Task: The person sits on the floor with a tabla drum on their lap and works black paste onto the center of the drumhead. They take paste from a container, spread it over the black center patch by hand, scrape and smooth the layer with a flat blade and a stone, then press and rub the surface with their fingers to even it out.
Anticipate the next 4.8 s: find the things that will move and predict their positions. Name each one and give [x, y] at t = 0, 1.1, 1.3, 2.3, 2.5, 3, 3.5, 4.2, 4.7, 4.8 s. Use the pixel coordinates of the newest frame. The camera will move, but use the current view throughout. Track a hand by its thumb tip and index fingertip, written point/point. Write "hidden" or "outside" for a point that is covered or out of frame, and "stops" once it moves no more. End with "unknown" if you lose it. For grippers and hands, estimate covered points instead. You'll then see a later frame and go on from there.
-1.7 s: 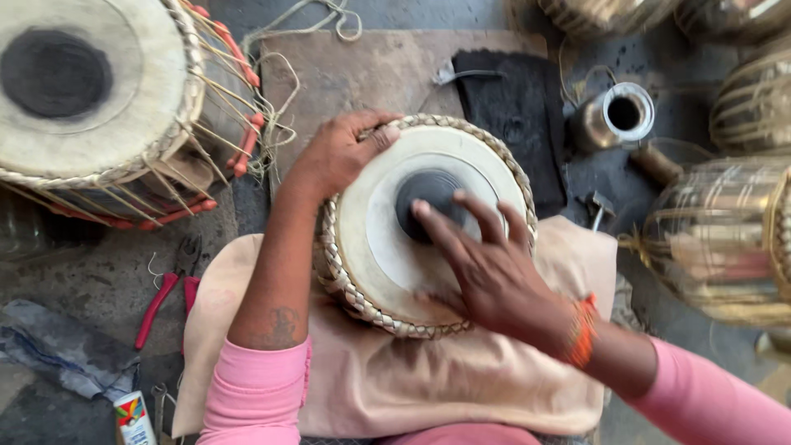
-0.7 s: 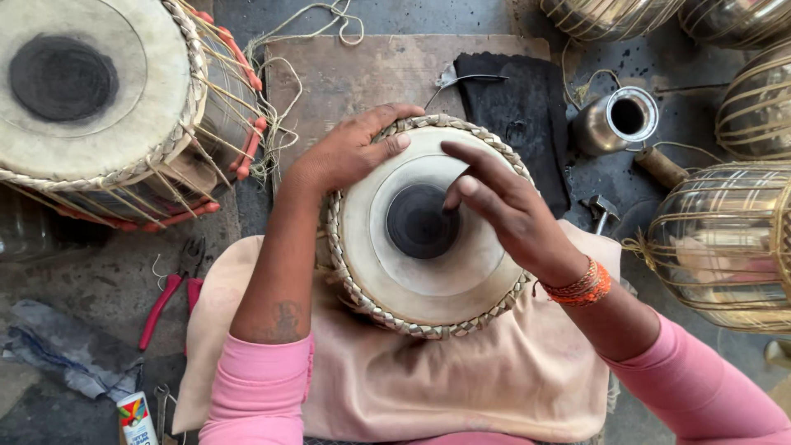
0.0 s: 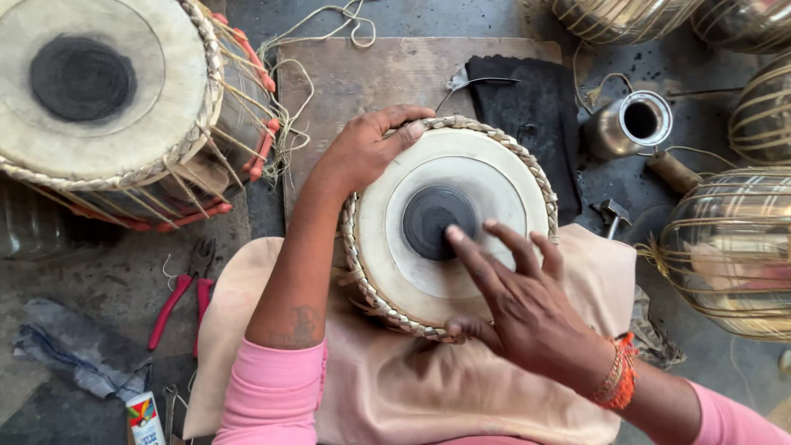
left hand: [420, 131]/[428, 115] [414, 131]/[422, 116] [415, 131]/[424, 116] [410, 129]/[416, 115] [388, 135]/[370, 131] [417, 146]/[411, 109] [418, 147]/[409, 109] stops
right hand: [443, 320]/[452, 224] [435, 321]/[442, 225] [439, 300]/[451, 213] [426, 309]/[435, 224] [461, 295]/[475, 213] [443, 315]/[449, 223] [444, 323]/[448, 228] [433, 310]/[443, 221] [437, 322]/[458, 226] [439, 330]/[460, 244]

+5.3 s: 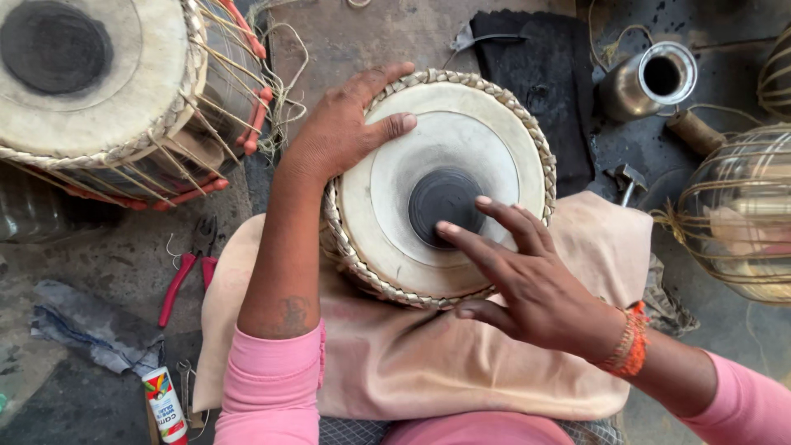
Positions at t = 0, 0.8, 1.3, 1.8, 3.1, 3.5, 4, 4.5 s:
left hand: [417, 125]/[408, 63] [414, 130]/[402, 68] [414, 129]/[400, 69] [413, 131]/[399, 68] [408, 130]/[405, 74] stops
right hand: [461, 313]/[454, 227] [448, 313]/[455, 209] [436, 315]/[443, 213] [444, 326]/[448, 226] [487, 276]/[494, 193] [468, 300]/[479, 197] [460, 314]/[469, 209] [449, 317]/[459, 211]

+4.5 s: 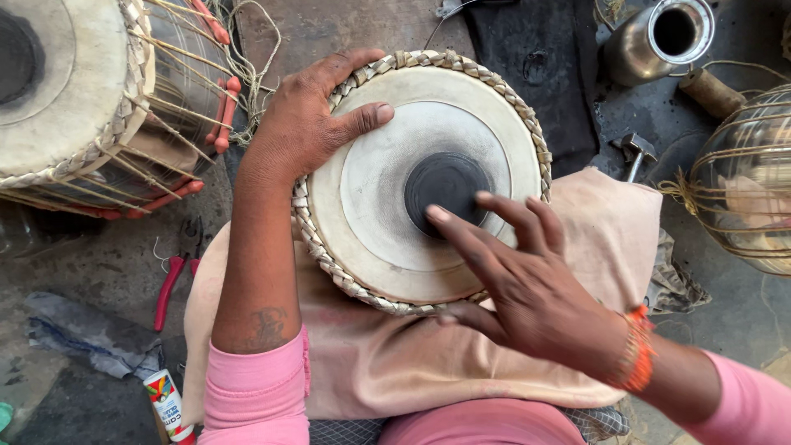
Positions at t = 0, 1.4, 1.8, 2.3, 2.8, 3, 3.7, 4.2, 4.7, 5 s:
left hand: [395, 122]/[377, 55] [397, 123]/[377, 54] [396, 123]/[376, 53] [361, 76]/[322, 68] [399, 121]/[395, 51] [403, 118]/[397, 46] [405, 118]/[391, 53] stops
right hand: [438, 316]/[441, 204] [436, 318]/[438, 210] [443, 278]/[460, 176] [503, 196]/[526, 136] [459, 269]/[480, 162] [447, 263]/[451, 155] [459, 291]/[458, 180] [455, 293]/[457, 179] [459, 290]/[462, 178] [435, 254]/[442, 153]

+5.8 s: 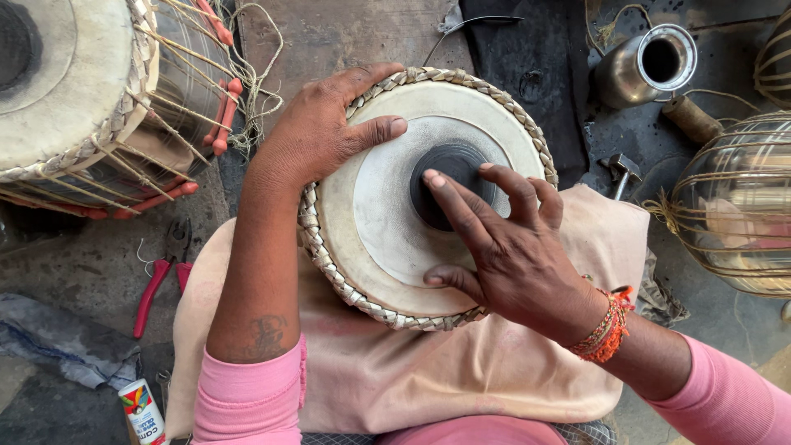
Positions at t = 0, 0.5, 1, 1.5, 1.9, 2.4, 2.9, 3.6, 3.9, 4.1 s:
left hand: [409, 132]/[396, 67] [405, 126]/[389, 65] [409, 120]/[407, 55] [412, 121]/[407, 60] [415, 120]/[407, 62] [413, 123]/[403, 64] [412, 125]/[398, 63] [393, 117]/[358, 90] [411, 120]/[407, 65] [408, 120]/[407, 73]
right hand: [427, 284]/[435, 179] [442, 281]/[470, 193] [467, 271]/[481, 181] [433, 262]/[439, 153] [437, 282]/[429, 175] [441, 266]/[457, 160] [419, 282]/[425, 182] [464, 243]/[483, 173] [447, 305]/[442, 207] [424, 305]/[418, 203]

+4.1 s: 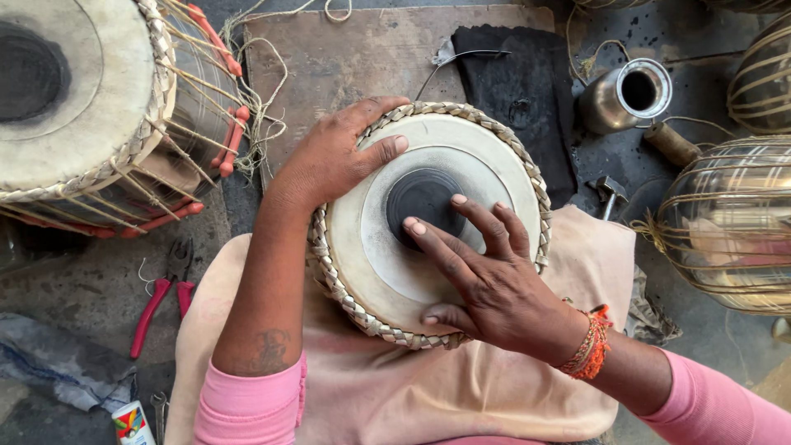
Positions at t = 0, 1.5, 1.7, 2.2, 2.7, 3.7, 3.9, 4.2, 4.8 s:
left hand: [405, 146]/[404, 104] [408, 146]/[404, 99] [408, 147]/[401, 102] [407, 138]/[370, 81] [411, 144]/[401, 88] [403, 144]/[376, 93] [407, 145]/[393, 89] [408, 147]/[393, 91] [410, 151]/[399, 86]
right hand: [422, 321]/[415, 224] [406, 289]/[413, 194] [418, 287]/[438, 196] [461, 284]/[461, 207] [415, 317]/[406, 225] [458, 284]/[466, 212] [445, 331]/[433, 237] [415, 321]/[406, 228] [422, 309]/[439, 211]

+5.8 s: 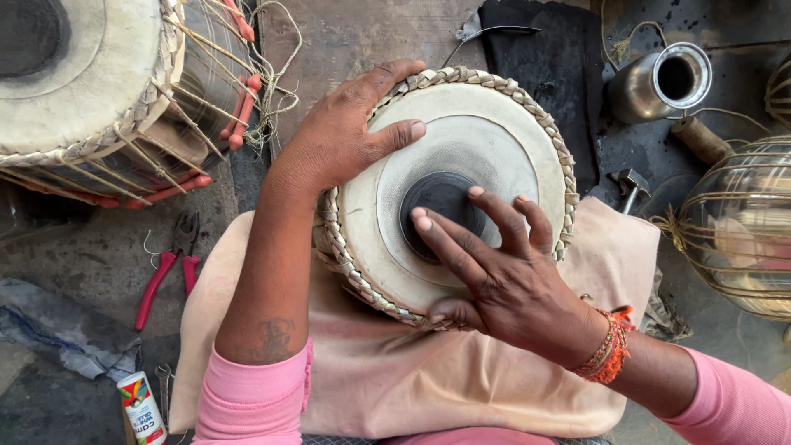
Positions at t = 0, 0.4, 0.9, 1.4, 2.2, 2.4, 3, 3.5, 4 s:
right hand: [428, 313]/[423, 218] [450, 325]/[462, 208] [428, 325]/[425, 226] [445, 305]/[474, 216] [430, 317]/[434, 217] [441, 300]/[457, 205] [430, 327]/[461, 219] [437, 318]/[471, 230] [445, 324]/[452, 228]

